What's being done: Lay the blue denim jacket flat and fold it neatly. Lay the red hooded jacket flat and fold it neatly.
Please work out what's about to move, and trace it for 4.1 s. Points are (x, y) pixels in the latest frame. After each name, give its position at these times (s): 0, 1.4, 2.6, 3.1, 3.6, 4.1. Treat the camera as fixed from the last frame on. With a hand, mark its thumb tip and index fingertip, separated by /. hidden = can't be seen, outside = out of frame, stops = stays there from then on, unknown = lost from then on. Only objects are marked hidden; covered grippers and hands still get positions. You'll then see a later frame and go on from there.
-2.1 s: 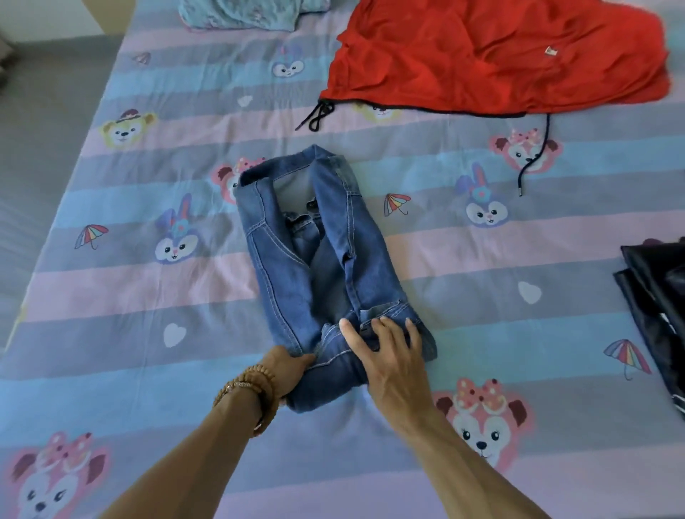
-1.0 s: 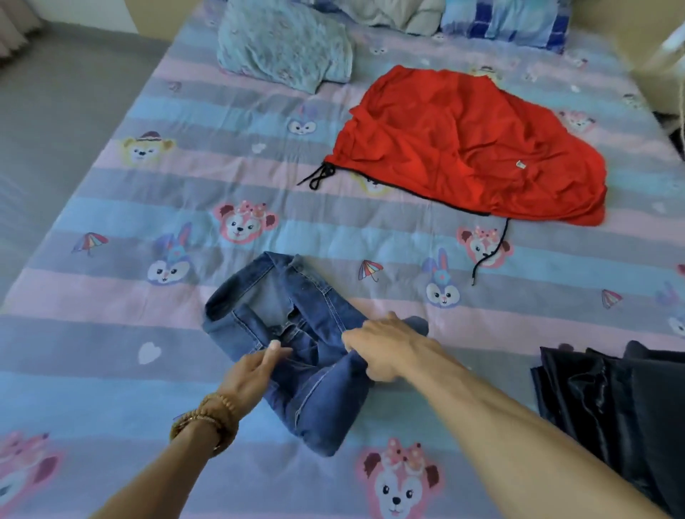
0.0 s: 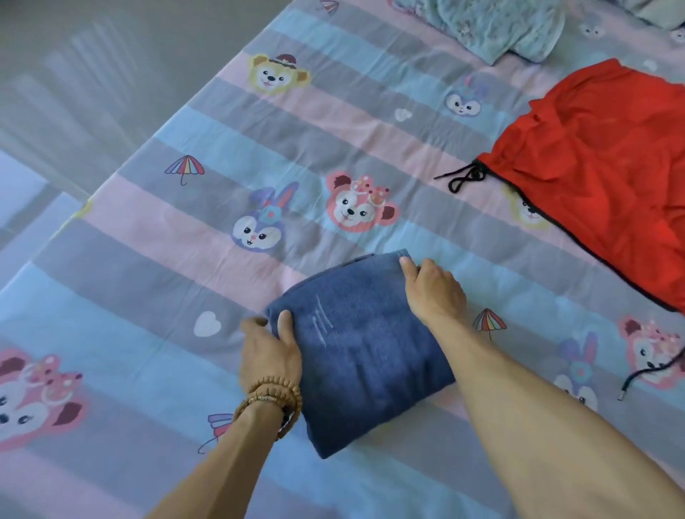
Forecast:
blue denim jacket: (359, 348) outside hidden hidden outside outside
red hooded jacket: (605, 171) (605, 171) (605, 171) (658, 217) (621, 325) (573, 385)
left hand: (279, 313)/(265, 325) outside (500, 347)/(529, 317) (505, 344)/(491, 352) (545, 417)/(517, 387) outside
right hand: (408, 254)/(419, 274) outside (603, 341)/(622, 309) (587, 300)/(587, 307) (583, 462)/(582, 476) outside/(681, 474)

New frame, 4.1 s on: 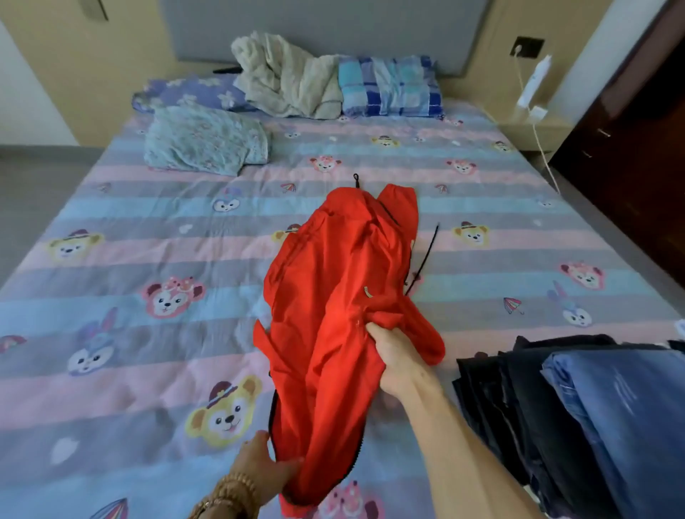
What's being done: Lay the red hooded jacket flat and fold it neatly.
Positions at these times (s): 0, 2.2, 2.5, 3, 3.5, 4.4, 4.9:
red hooded jacket: (337, 321) (186, 150) hidden hidden hidden hidden (223, 355)
left hand: (305, 455)/(283, 444) (127, 36)/(108, 47) outside (165, 64)/(167, 60) (298, 225)/(274, 182) outside (197, 288)/(193, 304)
right hand: (358, 326)/(355, 324) (575, 71)/(576, 78) outside outside unknown

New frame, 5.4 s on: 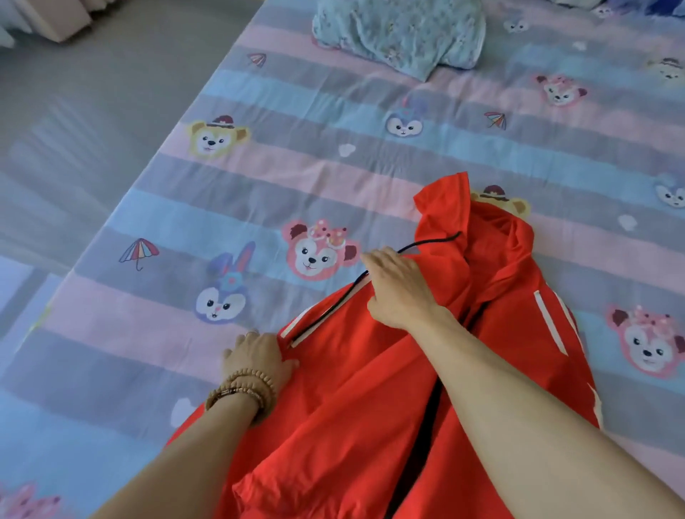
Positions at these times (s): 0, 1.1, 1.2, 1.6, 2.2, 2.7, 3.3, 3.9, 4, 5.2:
red hooded jacket: (412, 401) (294, 358) (296, 358) (331, 356) (434, 320) (405, 361) (370, 360) (359, 414) (354, 426) (340, 484)
left hand: (296, 359)/(273, 349) (201, 279)/(195, 251) (263, 292)/(262, 269) (500, 385)/(499, 355) (584, 338)/(565, 333) (430, 278)/(426, 268) (352, 297)/(351, 290) outside/(191, 482) outside/(193, 470) outside
right hand: (379, 294)/(364, 251) (257, 242)/(267, 217) (338, 257)/(346, 239) (516, 438)/(520, 439) (636, 401)/(649, 418) (510, 308)/(504, 310) (393, 236)/(399, 242) outside outside outside

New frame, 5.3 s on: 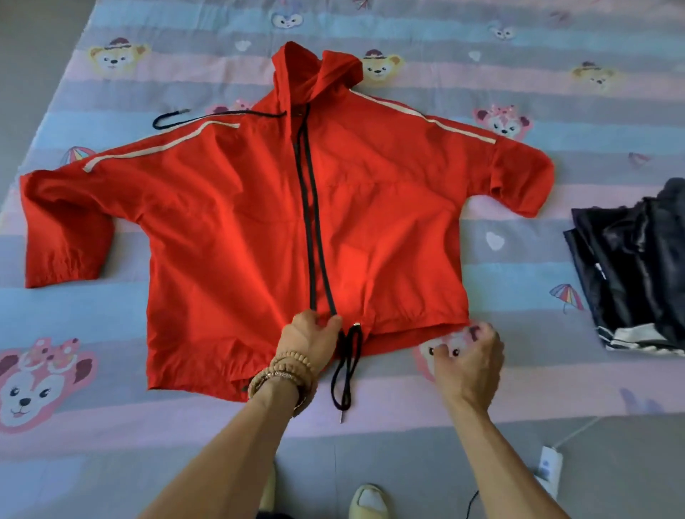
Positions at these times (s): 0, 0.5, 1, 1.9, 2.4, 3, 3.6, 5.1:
red hooded jacket: (308, 225) (314, 237) (312, 243) (312, 243) (312, 213) (313, 196) (308, 202) (287, 221)
left hand: (339, 314)/(329, 324) (327, 337)/(318, 342) (256, 412)/(271, 371) (275, 193)/(276, 182) (301, 129)/(300, 124) (298, 94)/(291, 89) (297, 136)/(276, 130) (141, 190)/(110, 171)
right hand: (436, 345)/(469, 326) (470, 358)/(475, 343) (395, 413)/(394, 370) (324, 199)/(327, 200) (312, 123)/(315, 133) (319, 77)/(324, 81) (340, 124)/(342, 129) (252, 172)/(263, 151)

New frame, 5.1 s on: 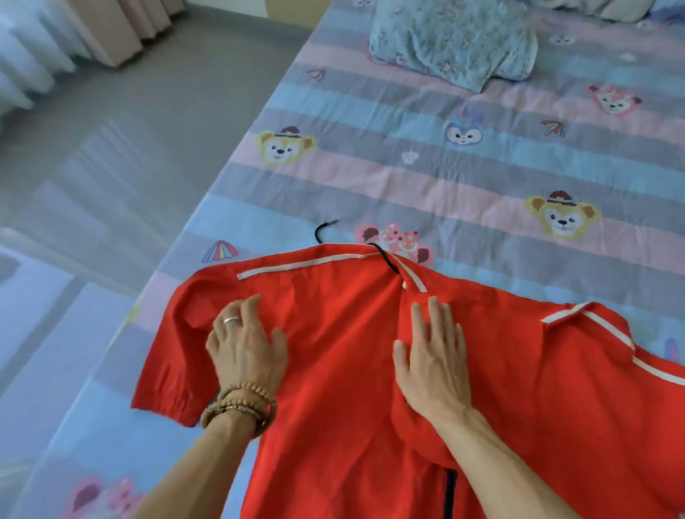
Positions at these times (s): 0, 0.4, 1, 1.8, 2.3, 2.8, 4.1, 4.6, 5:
red hooded jacket: (428, 428) (405, 437) (470, 470) (455, 453) (479, 447) (575, 501) (432, 455) (432, 455) (422, 456)
left hand: (278, 329)/(255, 301) (184, 373)/(178, 377) (362, 394)/(357, 328) (434, 406)/(417, 338) outside/(656, 455) outside (555, 446)/(525, 386) outside outside
right hand: (400, 342)/(416, 310) (317, 361)/(325, 321) (502, 420)/(501, 415) (523, 473)/(525, 434) outside outside (580, 379)/(588, 342) (409, 351)/(379, 339) (338, 311)/(313, 317)

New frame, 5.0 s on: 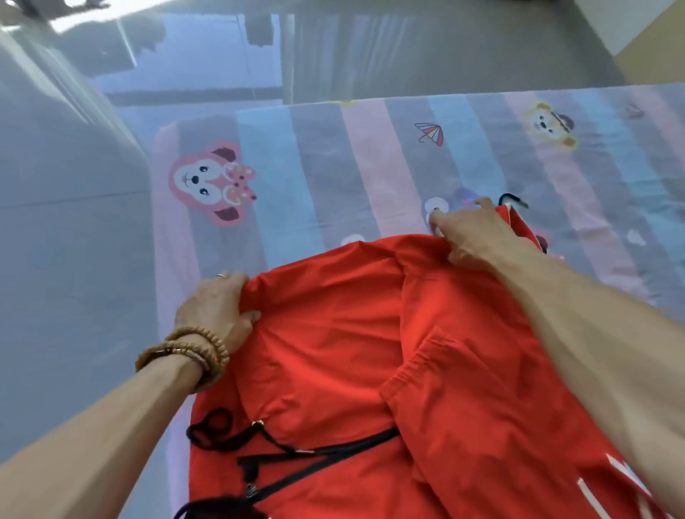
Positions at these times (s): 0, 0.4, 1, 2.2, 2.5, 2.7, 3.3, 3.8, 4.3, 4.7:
red hooded jacket: (391, 396) (419, 464) (404, 473) (404, 473) (404, 473) (404, 473) (397, 459) (386, 412) stops
left hand: (257, 308)/(245, 287) (229, 432)/(255, 411) (407, 433)/(384, 338) (371, 455)/(372, 341) (410, 509)/(417, 443) outside outside (390, 512)/(423, 460) (457, 498)/(463, 408) outside/(447, 441)
right hand: (461, 246)/(438, 230) (544, 358)/(535, 337) (448, 337)/(456, 312) (473, 358)/(493, 324) outside/(522, 501) outside outside/(607, 501) (529, 414)/(529, 397) (520, 391)/(543, 355) (456, 450)/(497, 431)

